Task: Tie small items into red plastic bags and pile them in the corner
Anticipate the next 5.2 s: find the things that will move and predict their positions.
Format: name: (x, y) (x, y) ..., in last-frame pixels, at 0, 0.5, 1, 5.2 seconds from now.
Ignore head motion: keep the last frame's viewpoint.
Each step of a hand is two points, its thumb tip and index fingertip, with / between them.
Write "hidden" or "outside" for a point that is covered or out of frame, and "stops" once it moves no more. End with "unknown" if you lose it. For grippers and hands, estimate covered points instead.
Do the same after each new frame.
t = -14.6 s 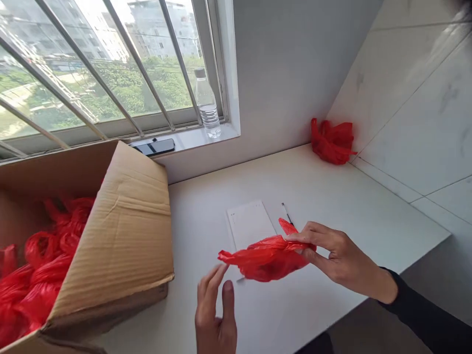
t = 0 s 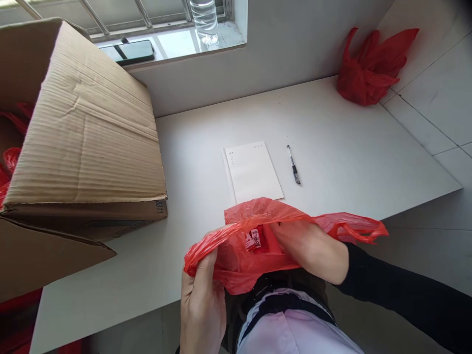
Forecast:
red plastic bag: (258, 246) (257, 245) (258, 245) (268, 242)
left hand: (216, 246)/(214, 248) (219, 245)/(215, 251) (220, 241)/(219, 246) (226, 236)/(224, 236)
right hand: (276, 238)/(260, 237) (273, 237)/(252, 228) (293, 239)/(274, 243) unknown

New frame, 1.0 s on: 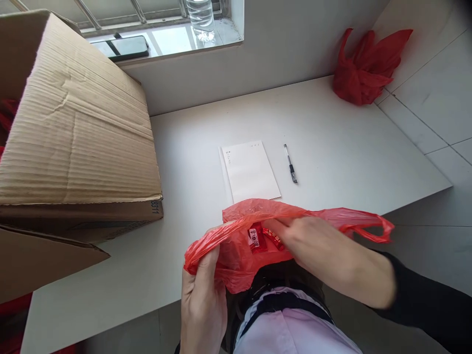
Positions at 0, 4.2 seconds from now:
red plastic bag: (257, 244) (266, 241)
left hand: (218, 240)/(217, 245) (223, 235)/(222, 236)

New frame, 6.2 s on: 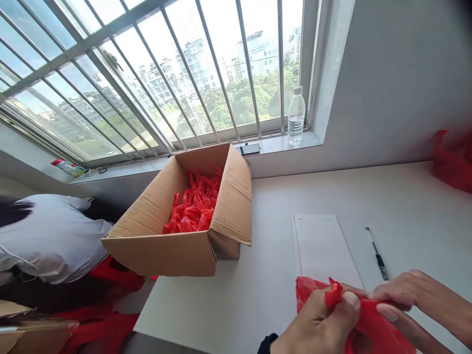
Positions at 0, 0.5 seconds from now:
red plastic bag: (358, 319) (338, 316)

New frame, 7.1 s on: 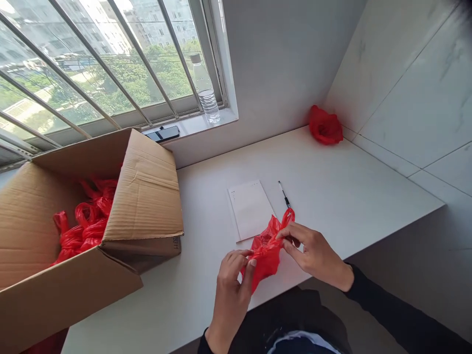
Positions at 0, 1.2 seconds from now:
red plastic bag: (265, 253) (251, 241)
left hand: (254, 261)/(257, 272) (234, 248)/(237, 246)

